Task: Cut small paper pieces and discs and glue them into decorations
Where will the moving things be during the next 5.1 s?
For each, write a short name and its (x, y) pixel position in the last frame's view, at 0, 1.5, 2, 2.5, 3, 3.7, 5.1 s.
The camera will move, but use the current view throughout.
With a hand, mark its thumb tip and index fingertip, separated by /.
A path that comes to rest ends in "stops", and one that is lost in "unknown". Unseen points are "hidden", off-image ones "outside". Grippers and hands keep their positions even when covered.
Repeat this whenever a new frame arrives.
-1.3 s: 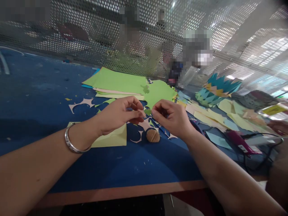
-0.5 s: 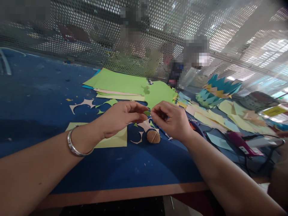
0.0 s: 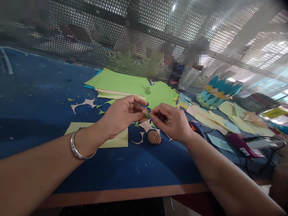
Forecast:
left hand: (150, 116)/(146, 106) (151, 116)/(149, 108) (152, 113)/(146, 101) (151, 116)/(145, 98) (150, 112)/(143, 99) (151, 114)/(145, 101) (150, 116)/(147, 98)

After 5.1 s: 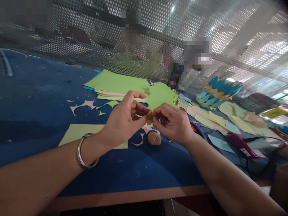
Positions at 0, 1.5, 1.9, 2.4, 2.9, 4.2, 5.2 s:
small green and peach paper disc decoration: (150, 117) (147, 116) (145, 114) (147, 118) (146, 117) (145, 112) (147, 112)
left hand: (149, 118)/(146, 99) (149, 117)/(143, 100) (145, 113)/(137, 98) (151, 119)/(148, 118) (152, 118)/(148, 118) (153, 116)/(143, 114) (150, 110)/(143, 112)
right hand: (156, 119)/(154, 119) (153, 118)/(150, 116) (151, 120)/(147, 118) (152, 120)/(146, 121) (153, 121)/(147, 117) (150, 117)/(150, 115) (151, 115)/(152, 116)

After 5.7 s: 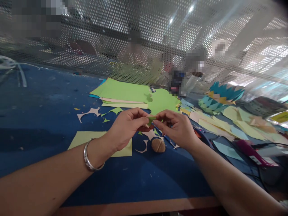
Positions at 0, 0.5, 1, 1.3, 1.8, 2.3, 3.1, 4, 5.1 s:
small green and peach paper disc decoration: (152, 119) (152, 120) (150, 119) (149, 122) (155, 121) (156, 120) (150, 115) (151, 117) (165, 130)
blue hot glue gun: (201, 134) (201, 134) (201, 134) (201, 134) (201, 134) (201, 134) (195, 133) (224, 131) (204, 144)
left hand: (154, 117)/(148, 119) (158, 120)/(150, 114) (153, 120)/(145, 115) (152, 121)/(144, 113) (157, 123)/(156, 118) (155, 123)/(160, 120) (150, 117)/(153, 113) (153, 118)/(154, 115) (164, 131)/(167, 126)
right hand: (153, 122)/(154, 122) (154, 121)/(156, 123) (154, 123)/(153, 124) (153, 126)/(151, 125) (159, 119)/(158, 124) (158, 121)/(159, 124) (195, 134)/(199, 136) (227, 135)/(223, 137) (193, 151)/(196, 166)

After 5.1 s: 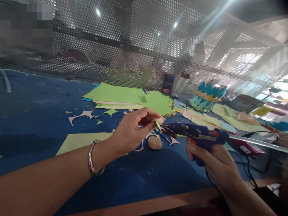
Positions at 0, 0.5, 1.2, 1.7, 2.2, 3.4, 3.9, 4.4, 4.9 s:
small green and peach paper disc decoration: (159, 123) (160, 124) (159, 124) (161, 123) (152, 119) (149, 123) (151, 122) (150, 121) (149, 120)
blue hot glue gun: (197, 134) (198, 136) (199, 138) (198, 136) hidden (192, 128) stops
left hand: (159, 124)/(161, 120) (159, 125)/(162, 121) (159, 124)/(161, 121) (160, 124)/(159, 116) (157, 123)/(151, 120) (151, 121)/(152, 121) (156, 124)/(150, 124) (155, 122)/(150, 120) (151, 119)/(147, 117)

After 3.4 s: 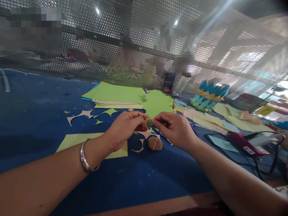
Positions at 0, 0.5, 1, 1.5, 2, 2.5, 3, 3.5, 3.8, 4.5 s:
small green and peach paper disc decoration: (149, 123) (151, 122) (150, 121) (148, 120) (151, 121) (153, 120) (152, 120) (150, 120) (150, 122) (146, 116)
left hand: (151, 121)/(152, 121) (157, 124)/(150, 125) (156, 123)/(150, 120) (151, 119)/(147, 117) (154, 118)/(151, 118) (154, 116)/(152, 117) (153, 117)/(152, 118) (152, 121)/(150, 116) (152, 123)/(149, 117) (145, 115)/(142, 109)
right hand: (153, 122)/(154, 126) (153, 123)/(153, 129) (153, 121)/(154, 128) (150, 123)/(151, 127) (151, 126)/(151, 126) (151, 126)/(152, 125) (151, 126)/(152, 125) (150, 127)/(151, 125) (154, 123)/(156, 120) (192, 134)/(196, 135)

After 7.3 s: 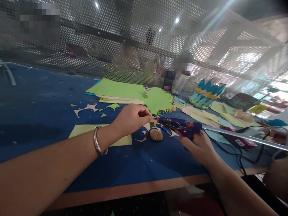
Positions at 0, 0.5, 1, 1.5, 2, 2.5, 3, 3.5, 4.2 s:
small green and peach paper disc decoration: (153, 122) (153, 122) (153, 122) (155, 122) (155, 118) (154, 113) (154, 115) (150, 110) (133, 116)
blue hot glue gun: (182, 127) (182, 127) (182, 127) (195, 119) (190, 121) (191, 121) stops
left hand: (153, 118)/(152, 121) (152, 118)/(152, 121) (152, 119)/(151, 122) (155, 119)/(153, 122) (153, 115)/(151, 117) (155, 110)/(152, 113) (159, 116)/(152, 119) (153, 112)/(149, 115) (126, 131)/(125, 125)
right hand: (181, 137)/(186, 144) (181, 137)/(187, 146) (182, 137)/(186, 145) (186, 129)/(193, 139) (188, 120)/(194, 126) (156, 115)/(157, 121) (157, 116)/(157, 121) (156, 118)/(157, 123) (158, 118)/(160, 122)

